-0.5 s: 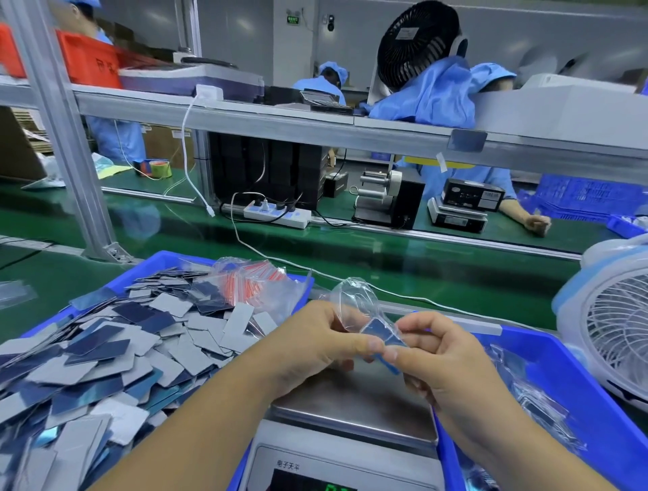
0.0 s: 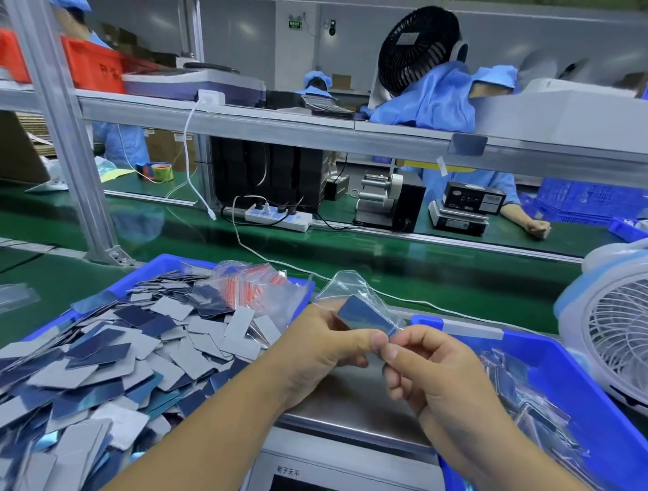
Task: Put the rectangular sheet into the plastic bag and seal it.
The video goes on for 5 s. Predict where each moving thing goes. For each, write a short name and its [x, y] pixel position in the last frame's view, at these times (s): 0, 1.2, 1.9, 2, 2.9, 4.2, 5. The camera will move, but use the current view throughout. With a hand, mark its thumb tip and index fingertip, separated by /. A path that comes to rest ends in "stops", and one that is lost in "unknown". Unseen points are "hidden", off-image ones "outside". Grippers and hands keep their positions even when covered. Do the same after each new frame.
clear plastic bag with blue rectangular sheets: [360, 310] [379, 362] [382, 367] [382, 369] [380, 378] [475, 374] hidden
left hand: [390, 341]/[394, 327] [376, 337]/[375, 334] [375, 342]/[374, 343] [380, 342]/[378, 342] [383, 349]/[382, 350] [371, 343]/[374, 356] [365, 339]/[370, 355]
right hand: [380, 361]/[384, 353] [398, 347]/[396, 332] [400, 346]/[417, 315] [397, 349]/[412, 318] [392, 356]/[410, 338] [470, 334]/[463, 324] [467, 363]/[444, 360]

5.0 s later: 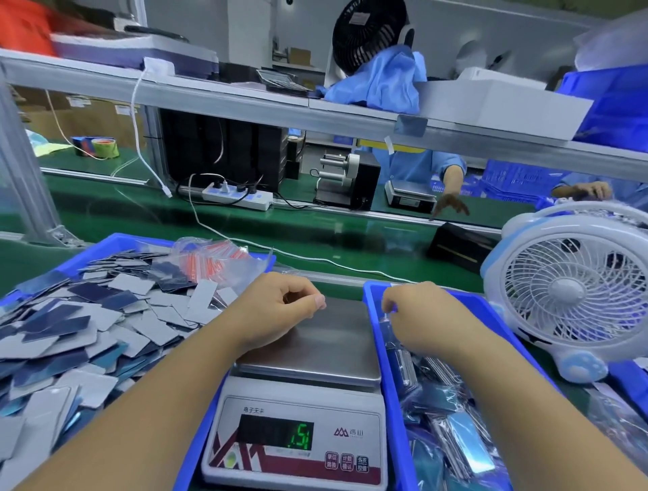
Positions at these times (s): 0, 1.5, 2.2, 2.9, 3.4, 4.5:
clear plastic bag with blue rectangular sheets: hidden [406, 330] [403, 328] [311, 330] [311, 330] hidden
left hand: [319, 298]/[324, 310] [219, 320]/[215, 317] [263, 296]/[267, 307] [262, 296]/[265, 305] [262, 278]/[260, 309] [240, 300]/[250, 303]
right hand: [405, 313]/[387, 313] [421, 352]/[431, 330] [411, 332]/[423, 309] [334, 303]/[341, 313] [328, 309]/[335, 318] [386, 315]/[404, 324]

